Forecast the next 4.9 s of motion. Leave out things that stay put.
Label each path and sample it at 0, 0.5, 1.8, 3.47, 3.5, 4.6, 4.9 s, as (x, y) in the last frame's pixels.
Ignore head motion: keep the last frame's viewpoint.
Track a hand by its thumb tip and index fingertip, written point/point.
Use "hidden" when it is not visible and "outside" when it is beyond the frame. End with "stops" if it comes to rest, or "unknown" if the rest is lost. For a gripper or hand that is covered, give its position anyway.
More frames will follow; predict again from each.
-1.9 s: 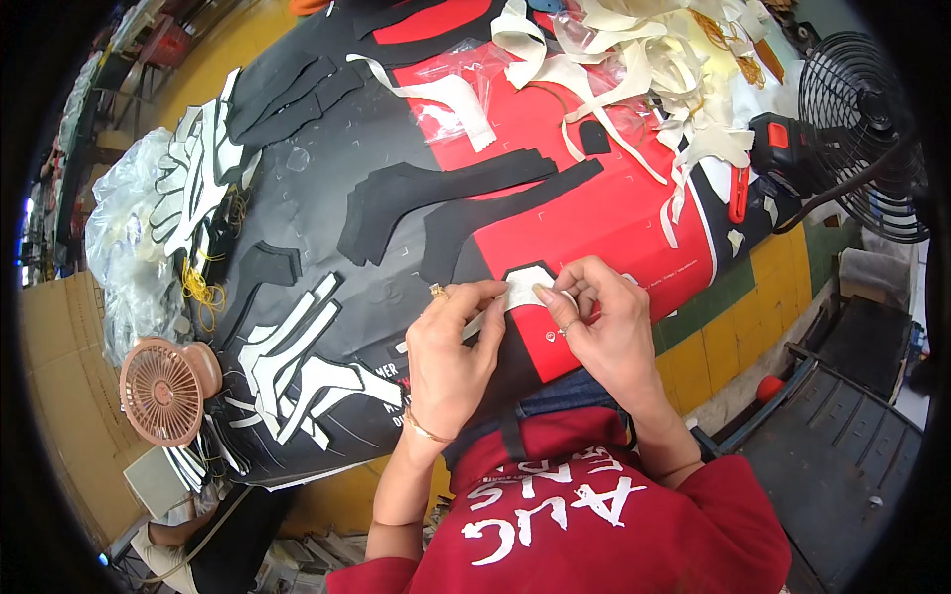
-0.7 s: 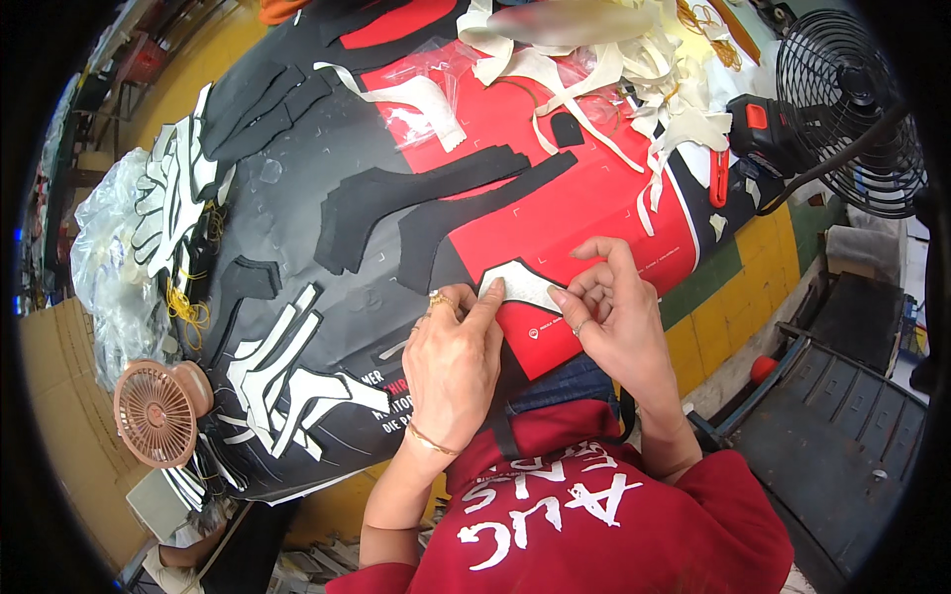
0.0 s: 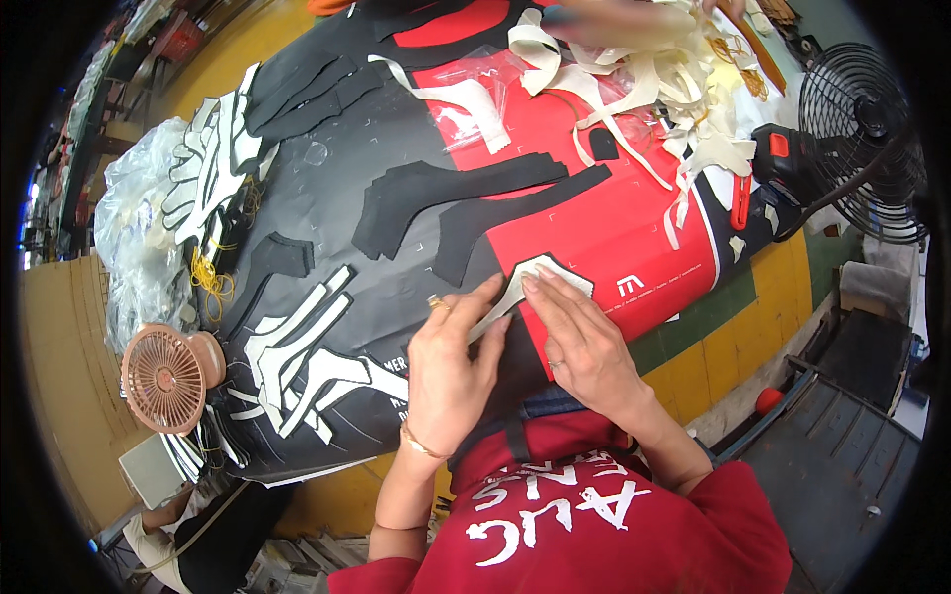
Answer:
white curved strip on black fabric piece: (535, 273) (536, 276) (569, 267) (573, 265) (572, 264) (330, 378) (322, 365)
left hand: (502, 320)/(501, 287) (482, 320)/(474, 306) (463, 360)/(454, 362) (425, 364)/(413, 325) (423, 364)/(409, 323) (355, 401)/(294, 352) (394, 369)/(350, 332)
right hand: (548, 328)/(527, 279) (548, 330)/(516, 297) (572, 338)/(537, 293) (568, 322)/(513, 301) (566, 322)/(512, 300) (484, 335)/(493, 301) (500, 233)/(502, 199)

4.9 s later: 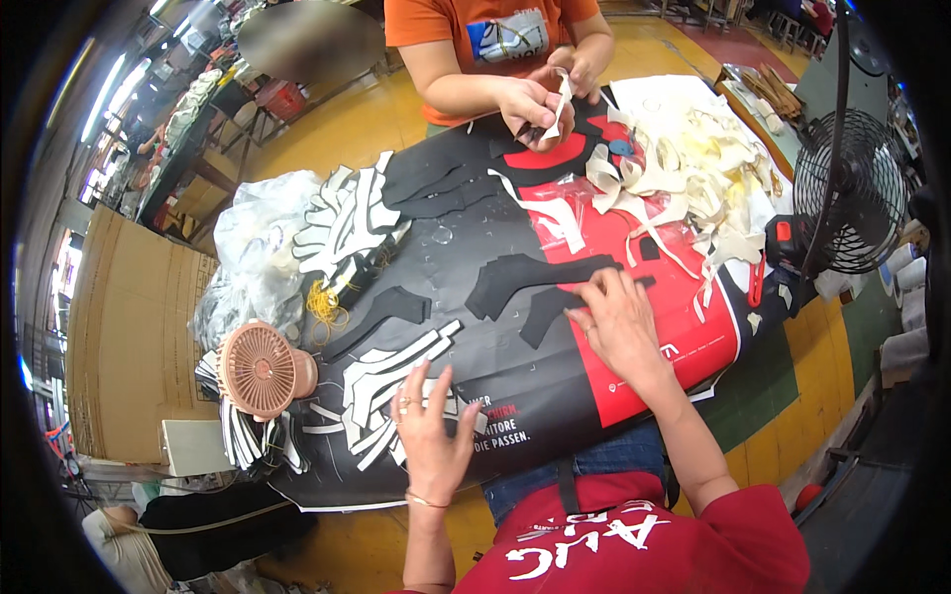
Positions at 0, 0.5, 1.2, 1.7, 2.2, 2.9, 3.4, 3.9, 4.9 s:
black curved fabric piece: (559, 301) (547, 335) stops
white curved adhesive strip: hidden hidden (619, 183) (640, 230) (647, 301) (644, 337) stops
left hand: (475, 410)/(446, 373) (553, 392)/(532, 357) (553, 384)/(543, 348) (610, 241)/(617, 212) (596, 346)/(601, 330) (602, 375)/(612, 343) (604, 375)/(613, 341) (599, 378)/(608, 343) (609, 386)/(614, 355)
right hand: (572, 314)/(575, 288) (585, 303)/(594, 287) (606, 211)/(625, 188) (658, 242)/(658, 236) (665, 294)/(660, 274) (615, 368)/(616, 360) (617, 368)/(617, 362) (611, 371)/(610, 365) (616, 376)/(619, 369)

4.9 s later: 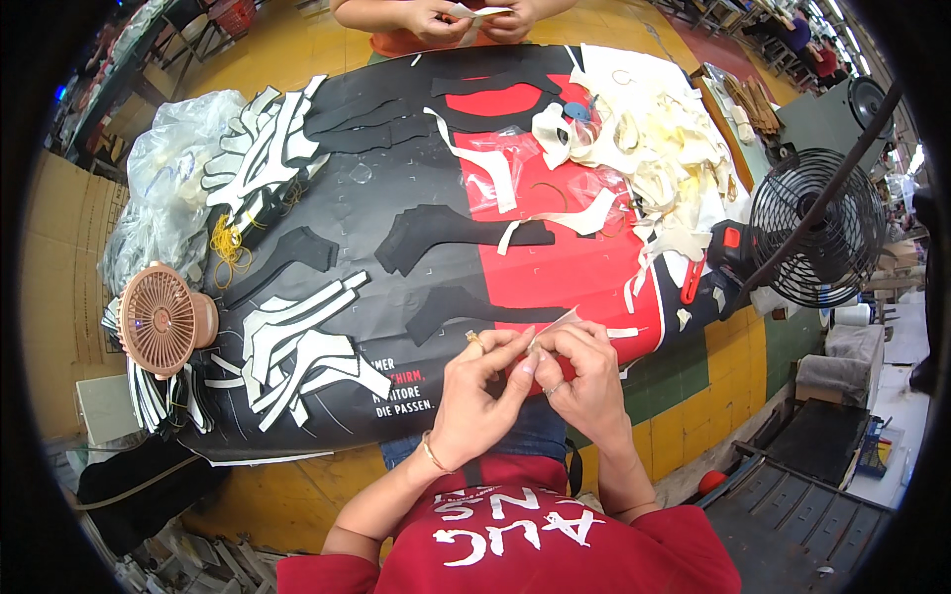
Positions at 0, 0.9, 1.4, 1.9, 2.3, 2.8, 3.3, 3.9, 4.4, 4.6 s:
white curved adhesive strip: (563, 319) (534, 345) (634, 366) (704, 383) (693, 398) (649, 354) (651, 347) (641, 340) (657, 329) (598, 308)
clear backing film: hidden hidden (407, 300) (455, 416) hidden hidden hidden hidden hidden hidden
left hand: (524, 364)/(532, 331) (511, 349)/(520, 356) (313, 265)/(332, 256) (467, 465)/(477, 439) (535, 440)/(522, 362) (553, 411)/(531, 335) (559, 403)/(568, 376) (556, 419)/(571, 421) (523, 436)/(530, 413) (526, 416)/(520, 351)
right hand: (533, 355)/(536, 346) (537, 363)/(541, 357) (660, 372)/(645, 387) (740, 385)/(723, 378) (724, 366)/(712, 389) (683, 320)/(664, 337) (711, 341)/(684, 327) (708, 333)/(683, 303) (703, 309)/(668, 311) (633, 271)/(594, 300)

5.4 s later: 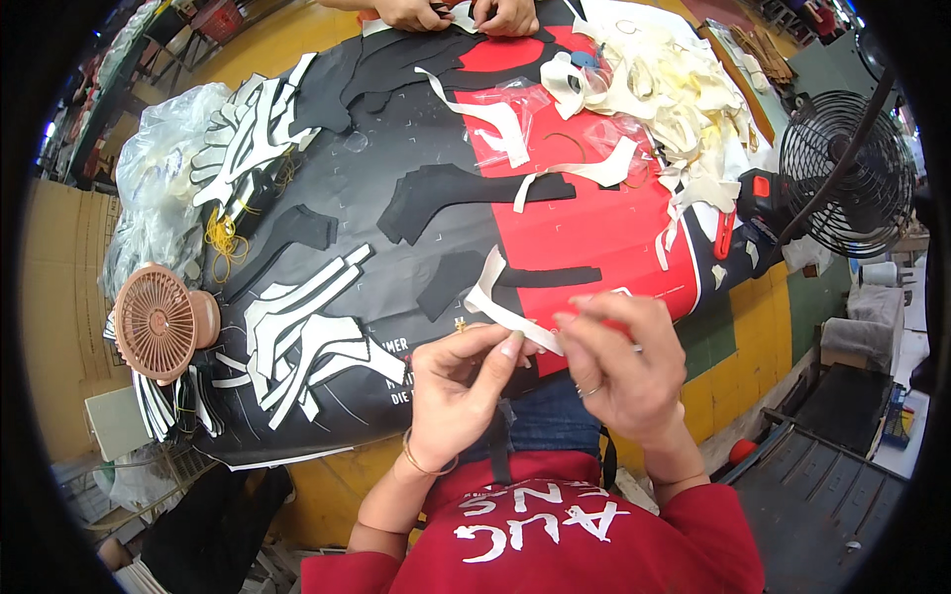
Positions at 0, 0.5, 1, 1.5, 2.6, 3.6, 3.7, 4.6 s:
white curved adhesive strip: (484, 300) (499, 307) (496, 307) (462, 320) (554, 371) (465, 280) (465, 280) (473, 278)
left hand: (513, 344)/(527, 332) (531, 344)/(535, 332) (527, 345)/(532, 334) (478, 389)/(490, 384) (511, 399)/(511, 379) (453, 358)/(440, 329) (453, 358)/(440, 327) (450, 352)/(440, 317)
right hand: (566, 336)/(568, 310) (564, 347)/(559, 316) (568, 324)/(569, 312) (553, 422)/(571, 418) (537, 418)/(527, 319) (461, 275)/(479, 275) (463, 274)/(481, 275) (492, 271)/(495, 239)

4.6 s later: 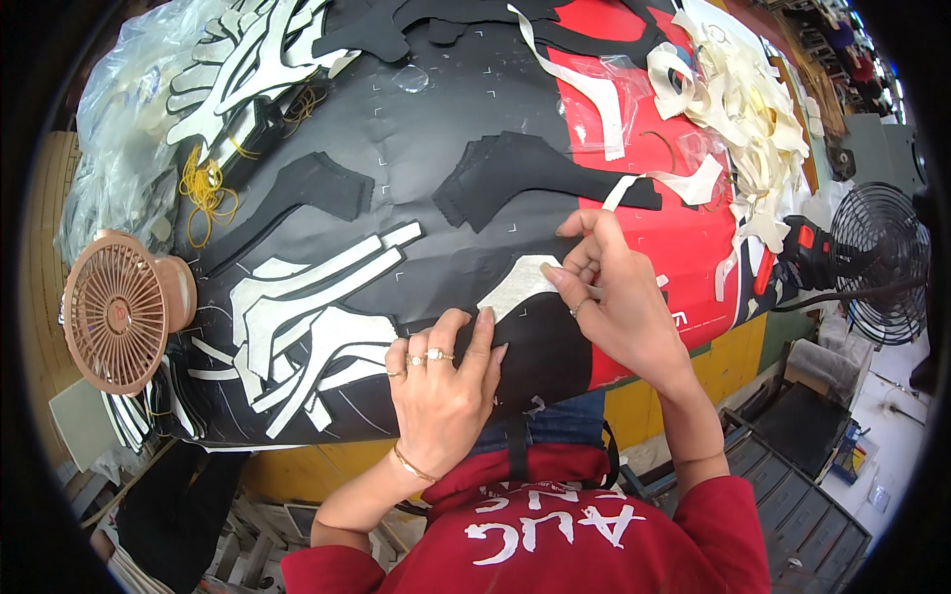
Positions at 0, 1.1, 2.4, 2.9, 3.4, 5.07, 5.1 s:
white curved adhesive strip: (530, 275) (521, 271) (512, 258) (523, 259) (351, 337) stops
black curved fabric piece: (516, 162) (516, 162) (516, 162) (516, 162) (516, 162) (628, 333) (645, 372)
left hand: (489, 354)/(486, 316) (568, 357)/(557, 278) (598, 375)/(594, 291) unknown
right hand: (557, 272)/(568, 236) (623, 296)/(654, 266) (648, 296)/(670, 293) (636, 302)/(659, 299) (656, 301)/(682, 276) (540, 291)/(553, 267) (551, 325)/(563, 298)

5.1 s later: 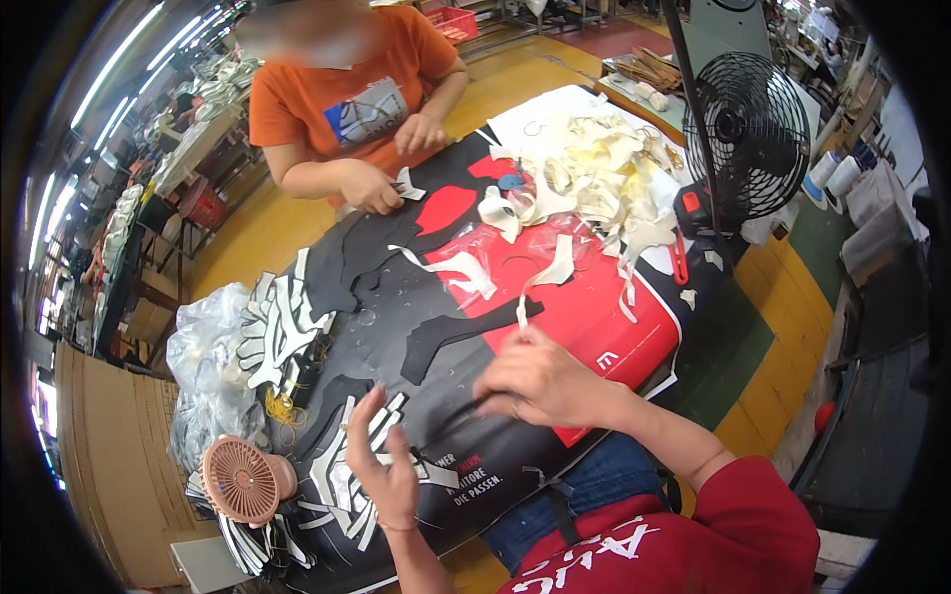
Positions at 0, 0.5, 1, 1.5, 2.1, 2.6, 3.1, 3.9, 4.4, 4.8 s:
black curved fabric piece: (487, 404) (524, 382) (591, 342) stops
left hand: (399, 417)/(381, 390) (521, 416)/(502, 386) (510, 422)/(491, 393) (523, 415)/(507, 386) (518, 417)/(502, 386) (577, 384)/(580, 350) (597, 270)/(610, 246) (639, 270)/(642, 235) (630, 247)/(627, 229) (640, 241)/(632, 224)
right hand: (484, 412)/(485, 394) (528, 287)/(535, 273) (455, 272)/(474, 259) (503, 219)/(511, 199) (542, 197)/(540, 177) (655, 244)/(663, 238) (655, 230)/(668, 209) (647, 248)/(652, 235) (652, 239)/(653, 226) (657, 237)/(659, 233)

